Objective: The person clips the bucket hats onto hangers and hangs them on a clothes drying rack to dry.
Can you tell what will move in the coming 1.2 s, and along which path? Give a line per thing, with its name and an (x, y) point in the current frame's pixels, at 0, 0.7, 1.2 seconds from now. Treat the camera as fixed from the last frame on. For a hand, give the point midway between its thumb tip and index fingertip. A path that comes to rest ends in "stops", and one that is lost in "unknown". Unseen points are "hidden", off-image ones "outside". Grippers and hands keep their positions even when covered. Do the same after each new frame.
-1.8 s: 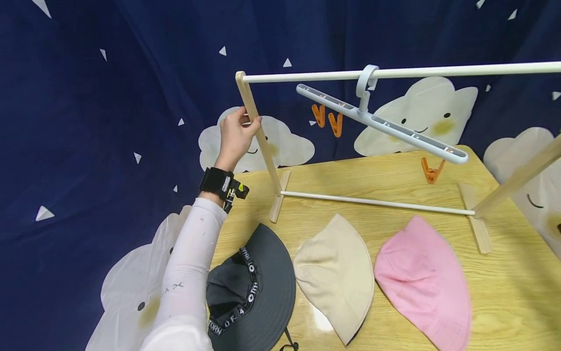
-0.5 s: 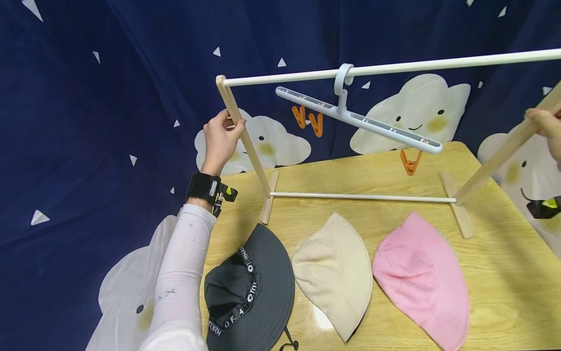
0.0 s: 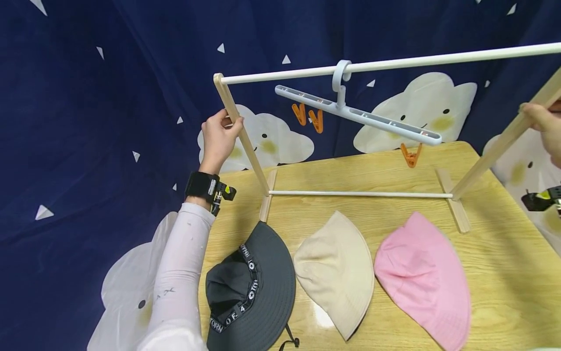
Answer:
wooden drying rack with white rails: (372, 66) (364, 64) (355, 63)
left hand: (244, 117) (238, 118) (233, 118)
right hand: (532, 104) (522, 94) (504, 90)

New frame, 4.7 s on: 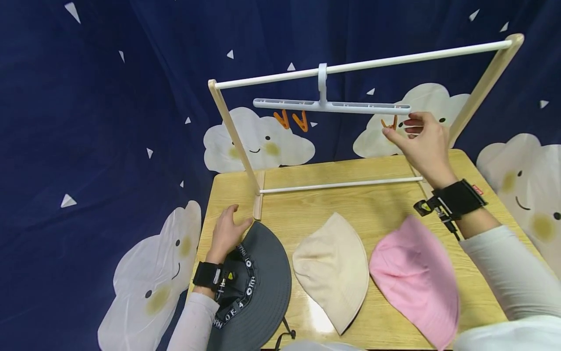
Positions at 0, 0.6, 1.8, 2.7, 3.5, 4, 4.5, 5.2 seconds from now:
left hand: (247, 212) (250, 227) (254, 243) stops
right hand: (399, 122) (394, 123) (391, 116) (387, 108) (389, 107) (386, 109) (390, 112) (390, 116)

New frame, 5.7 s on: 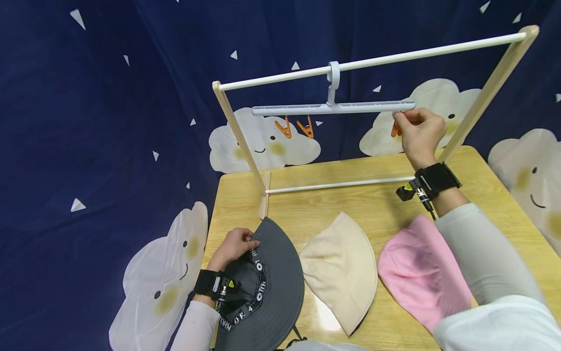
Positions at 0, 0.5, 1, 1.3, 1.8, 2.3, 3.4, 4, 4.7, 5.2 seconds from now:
dark gray bucket hat: (263, 285) (261, 277) (261, 269) (264, 262) (270, 247) (277, 220) (323, 192) (335, 192) (355, 187) (358, 190)
left hand: (260, 242) (256, 232) (259, 222) (261, 218) (270, 208) (279, 188) (327, 158) (349, 156) (375, 155) (380, 156)

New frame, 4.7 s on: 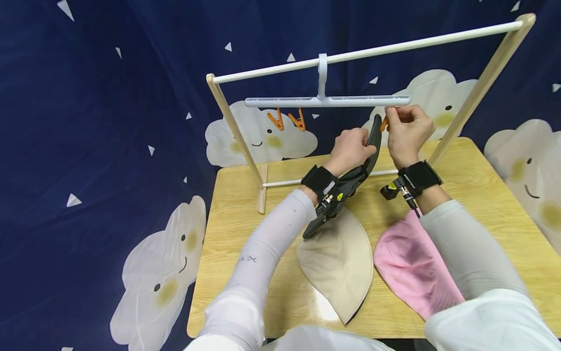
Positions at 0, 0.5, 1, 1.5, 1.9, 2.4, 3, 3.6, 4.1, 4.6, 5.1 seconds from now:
light blue hanger with orange clips: (323, 101) (317, 102) (318, 99) (317, 100) (316, 100) (313, 100) (312, 102) (312, 101) (308, 98) stops
dark gray bucket hat: (351, 180) (353, 183) (359, 183) (361, 185) (363, 182) (363, 191) (364, 192) (366, 189) (374, 188) (377, 182) (375, 182)
left hand: (370, 148) (376, 149) (381, 146) (385, 142) (382, 141) (380, 141) (380, 142) (380, 137) (385, 132) (386, 131) (379, 134)
right hand: (394, 108) (389, 107) (391, 105) (389, 106) (388, 106) (384, 108) (384, 110) (383, 110) (386, 106) (392, 108) (394, 119)

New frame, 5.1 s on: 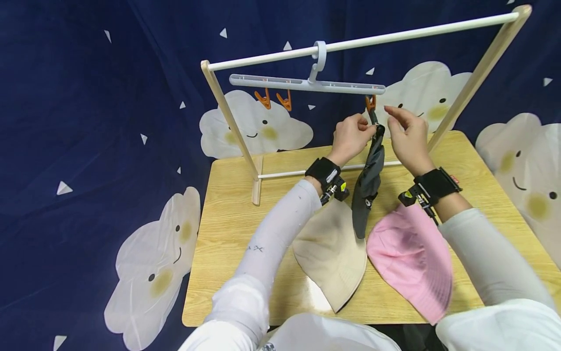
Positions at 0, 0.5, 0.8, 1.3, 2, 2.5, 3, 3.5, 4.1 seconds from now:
left hand: (374, 126) (352, 131) (335, 133) (303, 109) (290, 94) (284, 93) (288, 95) stops
right hand: (390, 111) (379, 133) (360, 148) (330, 175) (339, 197) (339, 202) (337, 213) (340, 206) (335, 195)

